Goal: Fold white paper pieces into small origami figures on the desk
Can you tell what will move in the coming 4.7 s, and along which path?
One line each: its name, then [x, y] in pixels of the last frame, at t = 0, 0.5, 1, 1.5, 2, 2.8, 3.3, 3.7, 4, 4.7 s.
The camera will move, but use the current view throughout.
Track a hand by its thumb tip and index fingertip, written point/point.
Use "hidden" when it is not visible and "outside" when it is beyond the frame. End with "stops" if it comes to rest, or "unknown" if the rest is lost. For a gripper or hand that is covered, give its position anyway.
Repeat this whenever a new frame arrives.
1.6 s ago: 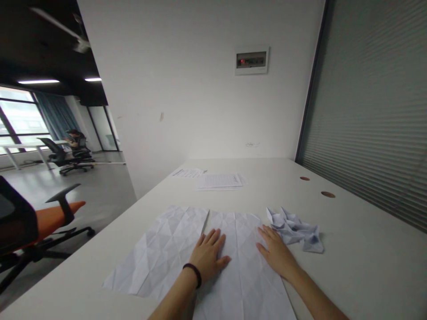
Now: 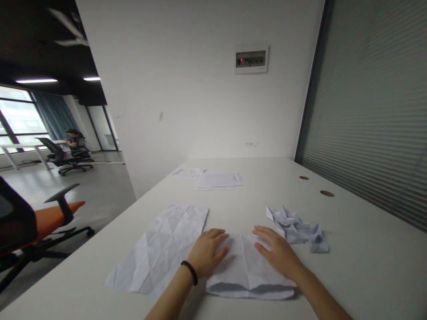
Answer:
creased white origami paper: [247, 265] [244, 265] [243, 265] [242, 264] [243, 263] [246, 259] [240, 259] [235, 258] [245, 263] [240, 257]
left hand: [228, 247]/[232, 238] [241, 264]/[238, 239] [239, 263]/[234, 237] [236, 258]/[228, 235] [231, 258]/[224, 232] [242, 270]/[245, 245] [232, 257]/[230, 233] [221, 230]/[211, 209] [245, 285]/[246, 248] [231, 251]/[237, 254]
right hand: [257, 242]/[251, 233] [245, 253]/[242, 236] [247, 252]/[247, 233] [247, 254]/[249, 232] [256, 251]/[253, 229] [259, 237]/[254, 217] [254, 267]/[243, 260] [251, 265]/[243, 258] [251, 265]/[242, 256] [255, 266]/[249, 256]

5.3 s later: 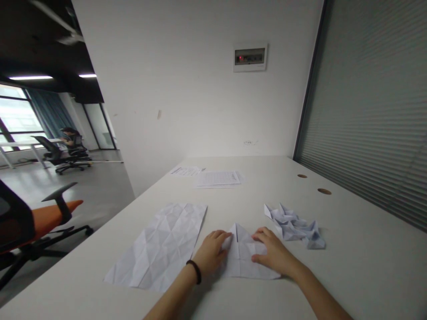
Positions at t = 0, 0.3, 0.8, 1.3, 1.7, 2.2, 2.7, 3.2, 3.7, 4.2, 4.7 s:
creased white origami paper: [240, 254] [239, 264] [231, 230] [262, 208] [237, 245] [239, 242] [237, 241] [239, 244] [247, 253] [242, 265] [241, 265]
left hand: [221, 253]/[233, 236] [229, 257]/[237, 227] [221, 229]/[221, 218] [218, 226]/[209, 206] [230, 242]/[235, 232] [224, 248]/[229, 253] [223, 250]/[230, 244] [227, 243]/[233, 237] [229, 252]/[242, 230] [239, 294]/[237, 245] [236, 282]/[239, 244]
right hand: [254, 259]/[250, 240] [255, 249]/[252, 229] [239, 248]/[234, 238] [266, 225]/[268, 213] [258, 257]/[240, 249] [256, 240]/[251, 241] [255, 249]/[244, 247] [252, 251]/[244, 237] [257, 235]/[250, 225] [255, 273]/[237, 250] [254, 279]/[242, 260]

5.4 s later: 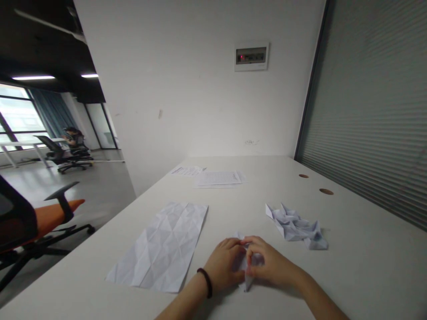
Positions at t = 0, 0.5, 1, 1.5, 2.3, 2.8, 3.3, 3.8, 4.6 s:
creased white origami paper: [246, 262] [244, 259] [244, 254] [240, 221] [243, 246] [245, 247] [244, 247] [244, 248] [246, 263]
left hand: [248, 274]/[250, 257] [241, 282]/[241, 240] [237, 273]/[229, 222] [228, 231]/[218, 210] [235, 261]/[239, 253] [242, 264]/[246, 252] [241, 264]/[247, 244] [241, 275]/[245, 254] [234, 254]/[239, 237]
right hand: [247, 274]/[247, 267] [250, 261]/[246, 237] [251, 244]/[250, 224] [250, 237]/[249, 230] [255, 250]/[241, 238] [258, 258]/[244, 251] [249, 256]/[245, 249] [255, 258]/[249, 254] [249, 255]/[245, 241]

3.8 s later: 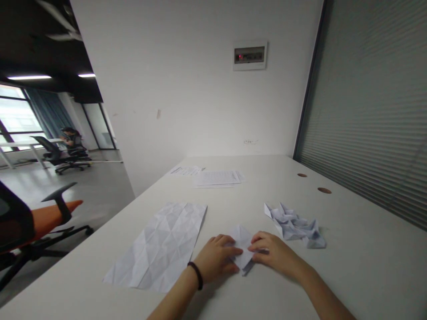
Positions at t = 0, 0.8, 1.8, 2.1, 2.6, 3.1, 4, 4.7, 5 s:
creased white origami paper: [242, 248] [244, 262] [242, 227] [241, 240] [240, 247] [241, 245] [240, 246] [239, 238] [239, 247]
left hand: [240, 275]/[244, 253] [233, 254]/[238, 236] [230, 237]/[228, 231] [212, 236]/[224, 225] [234, 274]/[240, 253] [240, 281]/[241, 250] [236, 265]/[241, 256] [238, 255]/[240, 247] [232, 241]/[230, 253]
right hand: [253, 257]/[248, 253] [247, 255]/[244, 240] [244, 242]/[244, 229] [260, 243]/[243, 233] [258, 261]/[240, 250] [250, 267]/[242, 250] [250, 261]/[244, 253] [247, 242]/[246, 250] [246, 244]/[245, 246]

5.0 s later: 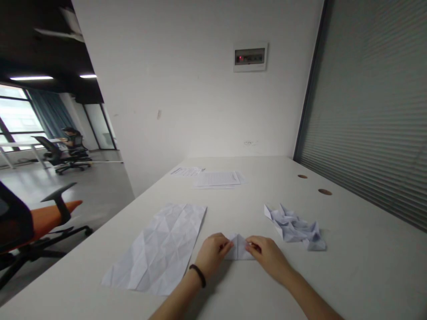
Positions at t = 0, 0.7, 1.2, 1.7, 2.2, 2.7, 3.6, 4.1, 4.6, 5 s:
creased white origami paper: [238, 249] [239, 250] [242, 249] [242, 257] [241, 255] [240, 255] [240, 243] [239, 238] [239, 247] [241, 247]
left hand: [232, 242]/[230, 255] [237, 259]/[238, 237] [231, 244]/[240, 237] [229, 250]/[240, 244] [234, 263]/[236, 255] [232, 249]/[230, 259] [233, 236]/[232, 239] [232, 245]/[234, 226] [232, 259]/[236, 262] [232, 252]/[233, 259]
right hand: [245, 246]/[244, 248] [243, 257]/[235, 241] [251, 246]/[242, 233] [255, 251]/[248, 247] [253, 261]/[245, 261] [245, 248]/[247, 261] [243, 240]/[245, 229] [248, 242]/[248, 246] [252, 257]/[243, 259] [247, 244]/[242, 239]

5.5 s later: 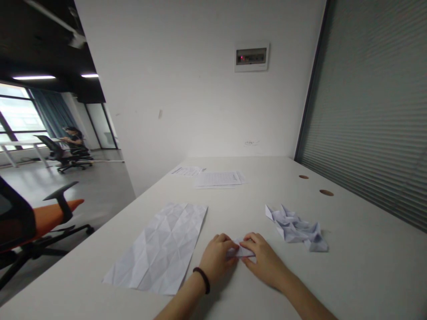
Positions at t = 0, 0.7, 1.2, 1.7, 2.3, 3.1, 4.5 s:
left hand: [235, 258]/[240, 249] [231, 248]/[238, 233] [234, 253]/[239, 252] [233, 248]/[236, 251] [231, 248]/[235, 251] [237, 249]/[239, 236] [238, 248]/[240, 254]
right hand: [244, 258]/[237, 246] [245, 240]/[238, 240] [249, 251]/[242, 250] [243, 249]/[243, 254] [241, 248]/[238, 244] [243, 250]/[243, 240] [244, 247]/[244, 251]

